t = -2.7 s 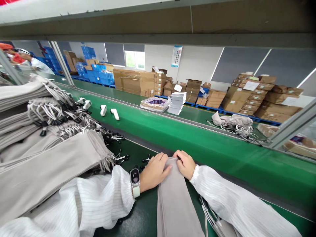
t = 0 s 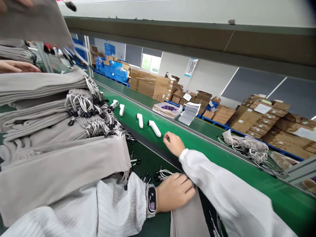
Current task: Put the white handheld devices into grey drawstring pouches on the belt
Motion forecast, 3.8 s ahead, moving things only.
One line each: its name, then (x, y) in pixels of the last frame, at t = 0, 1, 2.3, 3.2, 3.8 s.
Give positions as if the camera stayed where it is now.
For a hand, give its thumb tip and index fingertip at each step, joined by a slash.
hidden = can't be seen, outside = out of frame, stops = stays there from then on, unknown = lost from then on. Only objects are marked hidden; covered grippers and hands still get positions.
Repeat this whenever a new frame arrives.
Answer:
white handheld device: (155, 128) (247, 172) hidden hidden hidden
white handheld device: (140, 120) (140, 120) (140, 120) (176, 137) (210, 159)
grey drawstring pouch: (190, 217) outside (231, 170) outside outside
grey drawstring pouch: hidden hidden (186, 216) (186, 216) (196, 223)
left hand: (190, 192)/(188, 192) (192, 179)/(193, 184) (183, 176)/(184, 171) (179, 172)/(177, 173) (187, 172)/(183, 176)
right hand: (165, 139)/(164, 139) (207, 153)/(211, 138) (225, 147)/(228, 146) (172, 142)/(174, 134) (195, 146)/(190, 142)

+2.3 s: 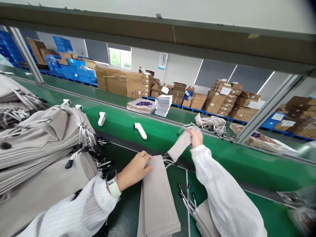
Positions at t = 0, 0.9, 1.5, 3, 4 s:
white handheld device: (141, 130) (145, 130) (157, 142) hidden hidden
grey drawstring pouch: (180, 145) (238, 168) stops
grey drawstring pouch: (159, 196) (159, 196) (165, 196) (144, 195) (179, 142)
left hand: (153, 162)/(155, 158) (151, 161)/(149, 162) (154, 158)/(152, 162) (146, 143)/(142, 152) (156, 168)/(153, 158)
right hand: (187, 129)/(190, 127) (147, 136)/(148, 128) (157, 134)/(156, 132) (145, 159)/(144, 153) (177, 129)/(181, 125)

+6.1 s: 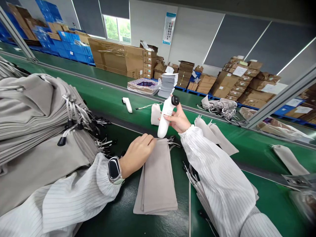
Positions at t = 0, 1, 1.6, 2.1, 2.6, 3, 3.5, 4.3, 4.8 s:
white handheld device: (166, 117) (154, 128) hidden hidden hidden hidden hidden hidden hidden
white handheld device: (127, 104) (127, 104) (127, 104) (127, 104) (127, 104) (164, 113) (172, 106) (170, 117) (165, 121)
grey drawstring pouch: (160, 175) (148, 173) (165, 166) (177, 131) (238, 137) stops
left hand: (152, 146)/(155, 143) (152, 132)/(150, 136) (159, 138)/(152, 148) (156, 130)/(160, 140) (160, 161)/(160, 163) (154, 162)/(155, 157) (152, 166)/(154, 160) (144, 156)/(151, 158) (150, 153)/(148, 157)
right hand: (165, 116)/(173, 97) (155, 120)/(154, 127) (170, 110)/(171, 118) (170, 117)/(169, 110) (181, 117)/(183, 111) (166, 117)/(167, 113) (165, 106)/(173, 101) (171, 98)/(176, 96) (166, 102)/(170, 101)

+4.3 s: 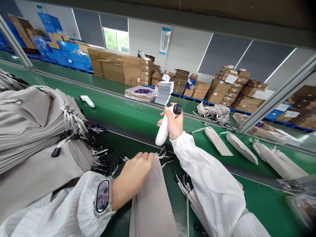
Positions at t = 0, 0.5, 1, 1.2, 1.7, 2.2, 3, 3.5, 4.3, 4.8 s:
white handheld device: (165, 126) (161, 129) (155, 130) (154, 131) (152, 139) hidden hidden hidden hidden hidden
white handheld device: (87, 101) (87, 101) (87, 101) (87, 101) (87, 101) (87, 101) (87, 101) (87, 101) (87, 101) (145, 116)
grey drawstring pouch: (156, 199) (156, 199) (161, 194) (155, 194) (145, 191) (134, 185) (157, 154) (176, 138) (231, 152) (231, 152)
left hand: (140, 164)/(148, 166) (147, 161)/(145, 166) (156, 154)/(151, 159) (155, 151)/(149, 155) (151, 142)/(143, 148) (144, 132)/(139, 140) (145, 139)/(149, 142) (147, 153)/(147, 146) (149, 163)/(149, 158) (152, 153)/(149, 156)
right hand: (167, 107)/(172, 105) (162, 110)/(166, 109) (157, 112)/(159, 114) (152, 116)/(153, 118) (147, 124)/(148, 141) (148, 124)/(149, 140) (152, 133)/(150, 125) (176, 126)/(180, 119) (149, 130)/(150, 122) (151, 124)/(153, 122)

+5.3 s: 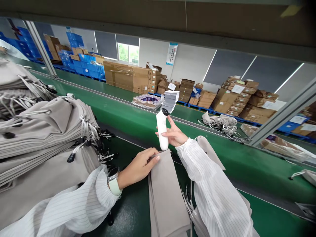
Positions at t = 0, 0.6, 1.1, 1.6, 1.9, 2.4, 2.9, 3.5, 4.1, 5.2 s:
grey drawstring pouch: (169, 192) (140, 196) (175, 199) (189, 143) (192, 145) outside stops
stack of grey pouches: (42, 128) (42, 128) (42, 128) (42, 128) (14, 133) outside (176, 225) (167, 218) (185, 207) (127, 175)
left hand: (159, 156)/(159, 162) (150, 144)/(149, 146) (155, 144)/(157, 156) (70, 139)/(69, 135) (67, 140)/(40, 128) (50, 95)/(21, 82) (163, 175)/(163, 171) (86, 181)/(81, 149) (72, 180)/(74, 152) (63, 169)/(50, 138)
right hand: (163, 135)/(167, 114) (154, 137)/(154, 154) (161, 145)/(152, 148) (189, 122)/(188, 121) (193, 126)/(197, 127) (170, 142)/(170, 132) (172, 129)/(165, 132) (144, 194)/(139, 179) (156, 183)/(151, 163) (140, 150)/(136, 145)

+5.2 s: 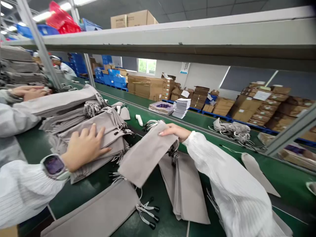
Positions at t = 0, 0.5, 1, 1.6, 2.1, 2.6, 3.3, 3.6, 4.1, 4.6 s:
white handheld device: (139, 120) (139, 120) (139, 120) (139, 120) (139, 120) (139, 120) (167, 128) (183, 123) (216, 124) hidden
stack of grey pouches: (147, 155) (145, 184) (162, 199) (161, 193) (161, 193) (161, 179) stops
thin stack of grey pouches: (99, 212) (114, 200) (122, 194) (124, 182) (124, 182) (124, 182) (124, 182) hidden hidden hidden
grey drawstring pouch: (192, 188) (192, 188) (192, 188) (197, 188) (190, 186) (189, 185) (189, 185) (188, 182) (197, 174) (182, 163)
right hand: (157, 137)/(154, 136) (157, 163)/(152, 150) (163, 167)/(157, 150) (187, 159)/(193, 157) (176, 160)/(177, 153) (187, 159)/(186, 155) (169, 134)/(170, 128) (184, 127)/(190, 118) (212, 116)/(214, 113) (200, 123)/(194, 129)

